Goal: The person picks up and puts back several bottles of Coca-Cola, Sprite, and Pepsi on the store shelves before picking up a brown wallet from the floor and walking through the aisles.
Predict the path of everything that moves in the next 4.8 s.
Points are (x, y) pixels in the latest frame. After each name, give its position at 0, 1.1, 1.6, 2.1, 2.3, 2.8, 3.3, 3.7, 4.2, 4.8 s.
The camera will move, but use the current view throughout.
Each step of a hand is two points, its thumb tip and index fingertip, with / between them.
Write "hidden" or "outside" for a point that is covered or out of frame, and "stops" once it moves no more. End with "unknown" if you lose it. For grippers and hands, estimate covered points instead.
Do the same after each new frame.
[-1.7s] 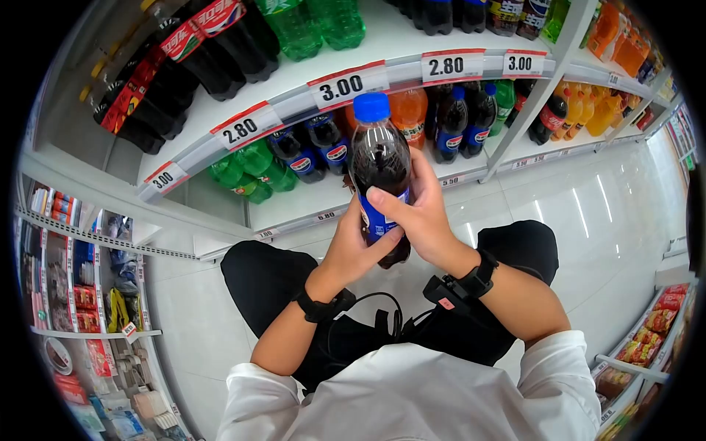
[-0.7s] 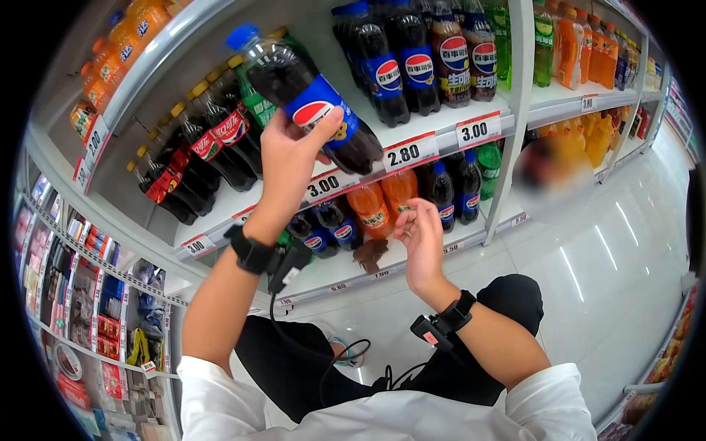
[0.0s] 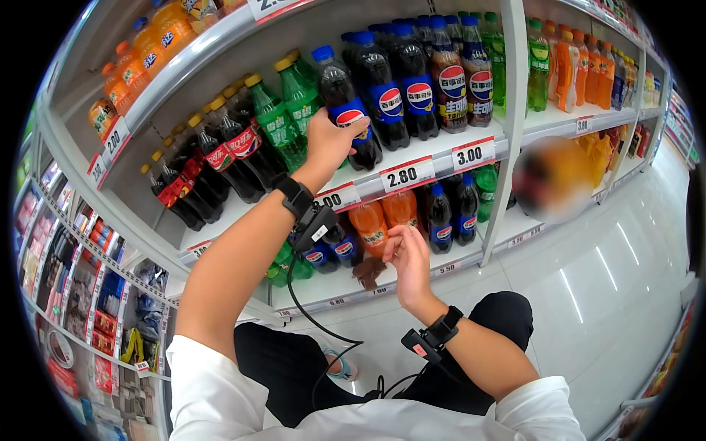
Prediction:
left hand: (369, 116)/(349, 110) (381, 154)/(368, 137) (377, 144)/(371, 134) (373, 139)/(368, 122) (374, 138)/(369, 122) (373, 140)/(368, 121) (358, 186)/(359, 163) (306, 288)/(309, 283) (313, 319)/(316, 314) (289, 334)/(290, 329)

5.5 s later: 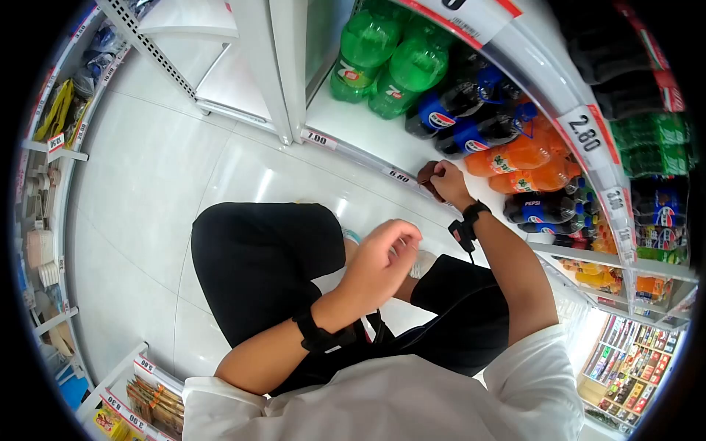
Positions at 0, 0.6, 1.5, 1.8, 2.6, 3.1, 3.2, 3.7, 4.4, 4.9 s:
brown cloth-like wallet: (431, 179) (395, 275) (390, 250) (404, 244) (419, 252) (415, 249) (409, 235) (384, 185) hidden hidden
left hand: (412, 239)/(414, 234) (353, 278)/(398, 240) (424, 265)/(406, 239) (404, 266)/(394, 224) (413, 276)/(414, 232) (407, 268)/(406, 229) (400, 251)/(394, 217) (405, 201)/(383, 182) unknown
right hand: (433, 177)/(435, 173) (407, 305)/(402, 278) (405, 276)/(423, 204) (409, 253)/(415, 196) (435, 244)/(421, 207) (426, 239)/(416, 201) (412, 231)/(411, 188) (379, 170)/(367, 174) unknown

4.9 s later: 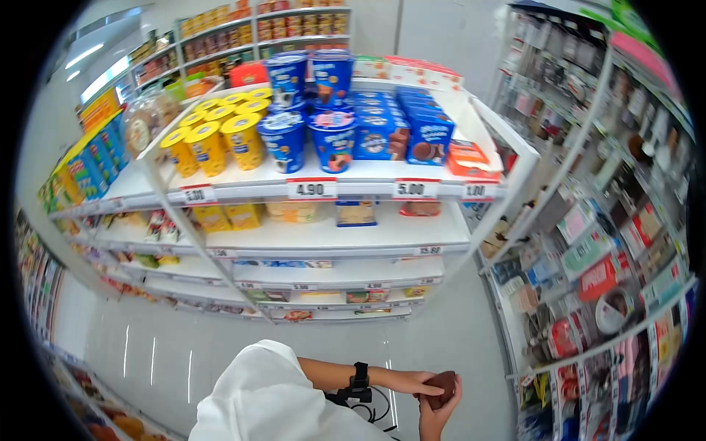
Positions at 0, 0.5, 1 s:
brown cloth-like wallet: (440, 388) (486, 330) (534, 284)
left hand: (441, 388)/(441, 388) (482, 329)/(487, 315) (534, 287)/(532, 281)
right hand: (426, 393)/(459, 379) (486, 365)/(501, 340) (541, 321)/(544, 304)

